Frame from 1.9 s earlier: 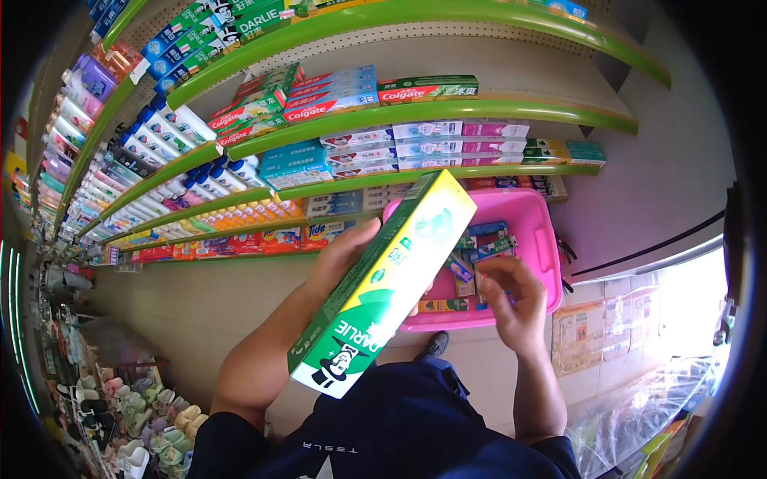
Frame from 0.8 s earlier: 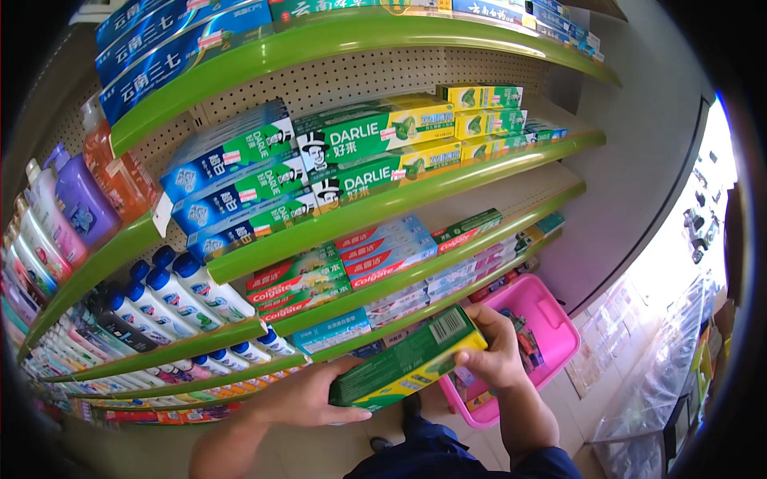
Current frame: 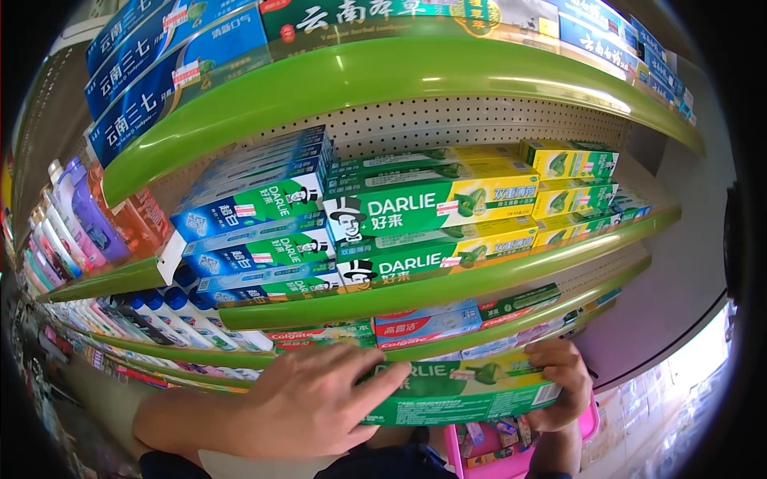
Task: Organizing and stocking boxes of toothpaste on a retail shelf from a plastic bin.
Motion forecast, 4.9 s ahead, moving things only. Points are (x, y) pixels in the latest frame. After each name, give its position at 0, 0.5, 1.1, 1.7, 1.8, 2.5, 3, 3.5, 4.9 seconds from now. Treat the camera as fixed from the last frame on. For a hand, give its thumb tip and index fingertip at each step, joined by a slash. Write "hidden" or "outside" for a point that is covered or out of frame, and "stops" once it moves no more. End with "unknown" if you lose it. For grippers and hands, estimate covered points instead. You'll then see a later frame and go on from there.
green and yellow Darlie toothpaste box: (449, 390) (416, 396) (465, 354) (534, 344) (532, 336) (527, 287) (554, 277) (467, 380) (505, 184)
left hand: (367, 424)/(401, 373) (319, 384)/(335, 384) (423, 355)/(436, 228) (440, 122)/(422, 118) (425, 130)/(409, 125) (407, 165)/(404, 157) (425, 131)/(414, 131) (463, 428)/(456, 313) (408, 331)/(409, 244)
right hand: (519, 400)/(544, 373) (527, 419)/(540, 418) (546, 342)/(557, 332) (580, 318)/(592, 309) (579, 317)/(589, 307) (587, 347)/(584, 296) (618, 325)/(596, 287) (579, 381)/(605, 366) (564, 231)/(568, 159)

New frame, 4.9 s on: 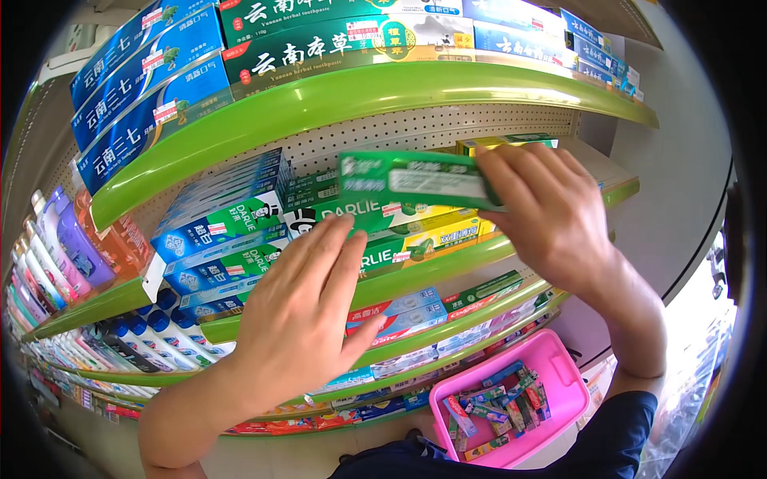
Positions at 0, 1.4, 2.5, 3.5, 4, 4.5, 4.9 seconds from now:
left hand: (369, 317)/(359, 239) (361, 296)/(354, 243) (354, 302)/(349, 255) (363, 291)/(354, 258) (354, 283)/(351, 257) (355, 300)/(352, 254) (357, 299)/(357, 251)

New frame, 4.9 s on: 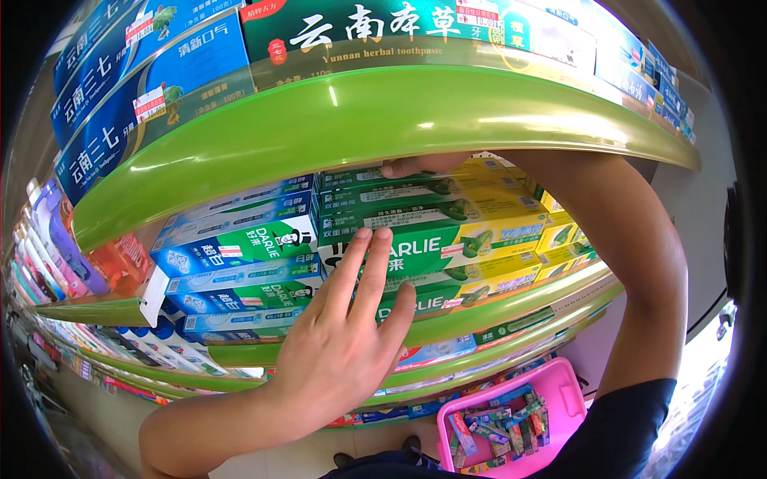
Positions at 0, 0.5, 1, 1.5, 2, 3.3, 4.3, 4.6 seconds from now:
left hand: (390, 341)/(397, 290) (390, 345)/(395, 292) (388, 344)/(393, 290) (399, 341)/(407, 291) (394, 337)/(402, 292) (390, 331)/(402, 286) (540, 172)/(506, 148) (553, 203)/(537, 163)
right hand: (384, 170)/(389, 159) (365, 165)/(362, 147) unknown

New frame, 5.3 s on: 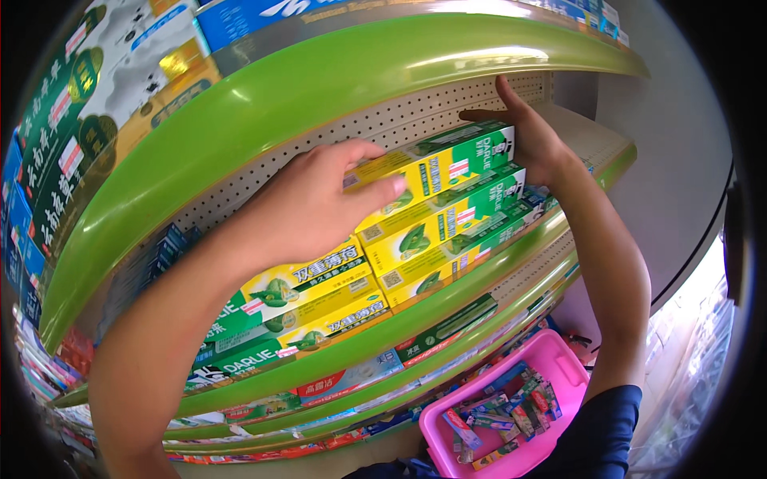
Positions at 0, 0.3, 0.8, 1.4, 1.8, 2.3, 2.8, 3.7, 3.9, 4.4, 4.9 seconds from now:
light green Darlie tea toothpaste box: hidden hidden hidden hidden hidden hidden hidden (474, 456) (451, 465) (464, 455) (459, 458)
green and blue Darlie toothpaste box: hidden hidden hidden (488, 421) (488, 421) (488, 421) (470, 425) (490, 419) (490, 419) (473, 439) (487, 445)
left hand: (391, 189)/(373, 160) (384, 119)/(375, 118) (400, 456)/(404, 420) outside outside outside/(434, 465) (457, 476)/(440, 459) (474, 450)/(472, 447) (448, 453)/(449, 454) (463, 450)/(463, 443) (437, 449)/(461, 447)
right hand: (496, 77)/(454, 125) (505, 77)/(461, 120) (574, 75)/(529, 96) outside outside (496, 439)/(509, 429) (477, 450)/(491, 444) outside (485, 438)/(487, 434) (472, 454)/(475, 451) (485, 455)/(490, 452)

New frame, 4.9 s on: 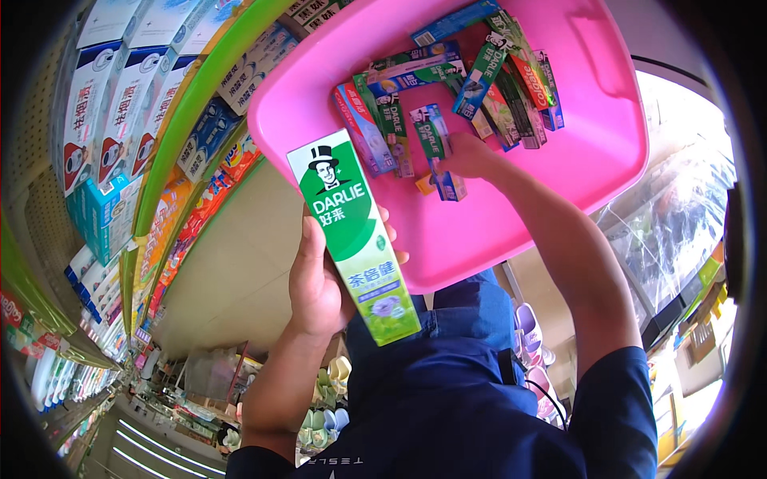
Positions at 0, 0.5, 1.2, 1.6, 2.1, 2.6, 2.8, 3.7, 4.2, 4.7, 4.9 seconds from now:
light green Darlie tea toothpaste box: (355, 237) (331, 249) (333, 253) (338, 252) (366, 213) (361, 129) (390, 124) stops
red and blue Colgate toothpaste box: (364, 128) (364, 128) (383, 144) (404, 149) (470, 171) (492, 173) (476, 173) (465, 190) (454, 202) (480, 229) (481, 228)
green and red Colgate toothpaste box: (530, 75) (530, 75) (530, 75) (530, 75) (530, 75) (530, 75) (530, 75) (472, 140) (445, 208) (461, 238) (461, 235)
green and blue Darlie toothpaste box: (482, 74) (482, 74) (482, 74) (482, 74) (482, 74) (482, 74) (482, 74) (412, 77) (384, 101) stops
light green Darlie toothpaste box: hidden hidden hidden hidden hidden hidden hidden (581, 32) (581, 32) (537, 63) (530, 58)
left hand: (291, 217)/(361, 194) (275, 232)/(342, 211) (297, 236)/(349, 229) (301, 237)/(355, 228) (368, 189)/(367, 176) (381, 127)/(350, 122) (419, 133)/(405, 130) (406, 162)/(418, 163) (383, 171)/(435, 172) (398, 196)/(458, 198) (400, 197)/(458, 196)
right hand: (437, 168)/(445, 159) (389, 153)/(407, 131) (390, 173)/(409, 154) (403, 153)/(417, 128) (473, 154)/(432, 162) (452, 175)/(475, 154) (441, 186)/(452, 155) (476, 168)/(484, 144) (505, 64)/(525, 62) (476, 98)/(488, 83) (501, 96)/(519, 78)

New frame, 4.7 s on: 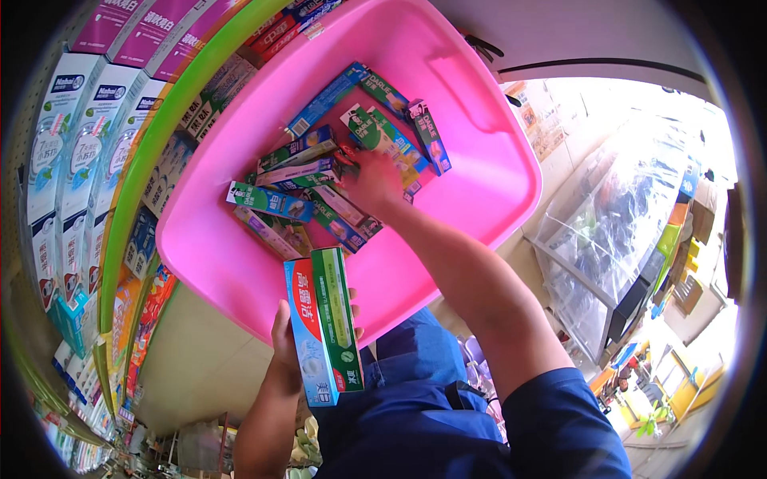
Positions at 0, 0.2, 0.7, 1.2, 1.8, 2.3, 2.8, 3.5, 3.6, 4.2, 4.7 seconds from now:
red and blue Colgate toothpaste box: (309, 332) (311, 331) (310, 338) (298, 343) (297, 335) (283, 346) (288, 293) (285, 240) (286, 241) (289, 247) (289, 247)
green and red Colgate toothpaste box: (338, 320) (338, 317) (337, 326) (326, 329) (321, 317) (303, 327) (298, 287) (260, 248) (264, 267) stops
green and blue Darlie toothpaste box: (336, 223) (336, 223) (336, 223) (336, 223) (336, 223) (336, 223) (336, 223) (334, 218) (334, 218) (333, 215) (381, 222)
green and blue Darlie toothpaste box: (399, 141) (399, 141) (399, 141) (399, 141) (396, 151) (378, 179) (337, 240) (301, 234) (294, 263) (267, 348) (257, 358)
light green Darlie toothpaste box: (374, 140) (371, 134) (356, 107) (323, 136) stops
left hand: (276, 296)/(338, 280) (278, 296)/(337, 279) (274, 311)/(340, 293) (261, 316)/(325, 293) (253, 312)/(312, 280) (238, 324)/(294, 288) (254, 259)/(281, 251) (300, 236)/(244, 240) (297, 249)/(274, 244) (273, 332)/(279, 324) (259, 336)/(268, 321)
right hand: (360, 168)/(372, 148) (387, 158)/(403, 134) (387, 129)/(387, 114) (362, 118)/(351, 103) (418, 180)/(428, 164) (420, 189)/(420, 176) (413, 231)/(381, 212) (346, 255)/(344, 232) (337, 279)/(335, 256) (347, 249)/(358, 229) (416, 240)/(410, 219)

